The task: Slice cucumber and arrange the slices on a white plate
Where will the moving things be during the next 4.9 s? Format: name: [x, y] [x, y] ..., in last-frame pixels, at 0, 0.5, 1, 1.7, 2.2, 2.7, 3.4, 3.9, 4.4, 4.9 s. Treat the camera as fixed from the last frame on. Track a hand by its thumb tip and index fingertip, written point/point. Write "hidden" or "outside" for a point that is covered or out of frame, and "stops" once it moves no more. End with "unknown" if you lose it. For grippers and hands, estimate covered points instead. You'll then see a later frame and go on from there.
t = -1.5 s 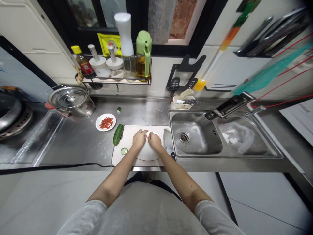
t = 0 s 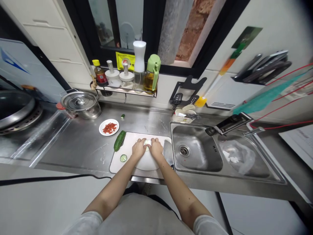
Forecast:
thin cucumber slice: [123, 158] [123, 158] [123, 158] [123, 158] [123, 157] [140, 157] [146, 148] [148, 144] stops
left hand: [145, 144]/[146, 139] [145, 145]/[146, 139] [142, 144]/[142, 139] [122, 158]/[120, 156] [121, 157]/[120, 158] [137, 156]/[136, 156] [145, 143]/[147, 147] [149, 144]/[147, 138] [147, 144]/[145, 139] [143, 146]/[145, 143]
right hand: [149, 144]/[151, 141] [149, 143]/[152, 140] [151, 143]/[153, 140] [163, 158]/[162, 157] [160, 160]/[159, 161] [149, 157]/[148, 153] [150, 146]/[149, 147] [151, 144]/[151, 144] [149, 143]/[148, 144] [149, 144]/[148, 144]

